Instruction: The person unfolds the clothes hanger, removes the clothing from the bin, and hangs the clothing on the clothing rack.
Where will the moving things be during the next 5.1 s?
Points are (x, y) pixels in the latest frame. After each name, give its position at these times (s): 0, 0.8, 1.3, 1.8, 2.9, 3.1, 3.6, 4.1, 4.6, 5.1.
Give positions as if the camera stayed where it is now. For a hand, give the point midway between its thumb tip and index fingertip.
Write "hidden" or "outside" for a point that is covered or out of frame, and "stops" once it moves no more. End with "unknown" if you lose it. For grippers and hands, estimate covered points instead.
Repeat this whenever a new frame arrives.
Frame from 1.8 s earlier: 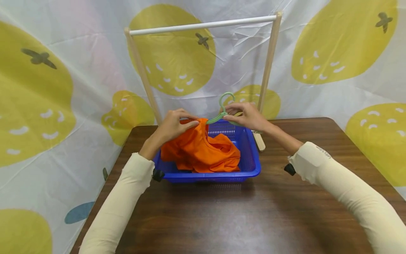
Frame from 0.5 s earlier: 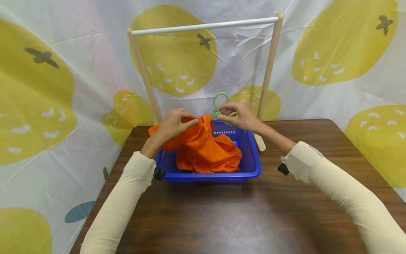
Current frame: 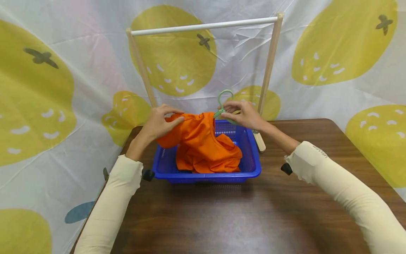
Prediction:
green folding clothes hanger: (221, 111) (211, 115) (208, 115) (206, 118) (193, 116) (192, 115) (189, 113) (186, 114) (183, 117) (180, 117)
left hand: (188, 118) (205, 118) (207, 120) (207, 121) (195, 118) (194, 117) (191, 116) (189, 116) (185, 120) (183, 120)
right hand: (221, 113) (212, 116) (213, 118) (213, 122) (231, 135) (231, 136) (228, 142) (232, 139) (242, 127) (244, 120)

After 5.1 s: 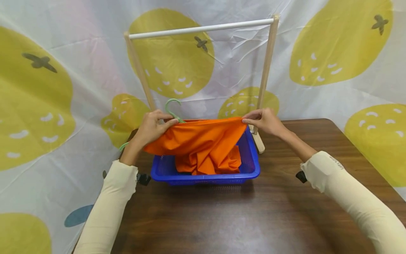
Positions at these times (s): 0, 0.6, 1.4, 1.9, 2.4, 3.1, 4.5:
orange T-shirt: (200, 144) (202, 145) (203, 144) (203, 146) (204, 142) (203, 143) (204, 133)
green folding clothes hanger: (178, 119) (185, 114) (181, 113) (194, 115) (190, 114) (194, 113) (201, 93)
left hand: (181, 122) (187, 117) (184, 114) (195, 115) (189, 114) (196, 113) (169, 115)
right hand: (243, 121) (227, 116) (229, 119) (207, 121) (220, 116) (205, 117) (214, 99)

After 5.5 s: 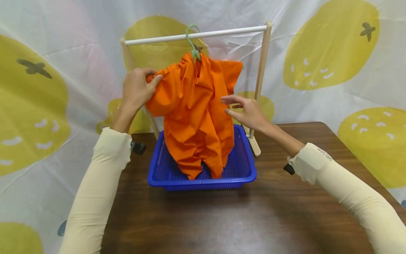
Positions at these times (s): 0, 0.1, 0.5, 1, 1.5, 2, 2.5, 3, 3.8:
left hand: (165, 78) (166, 79) (168, 82) (156, 110) (163, 148) (166, 155) stops
right hand: (224, 106) (225, 108) (223, 113) (219, 136) (210, 160) (203, 164) (211, 164) (204, 131) unknown

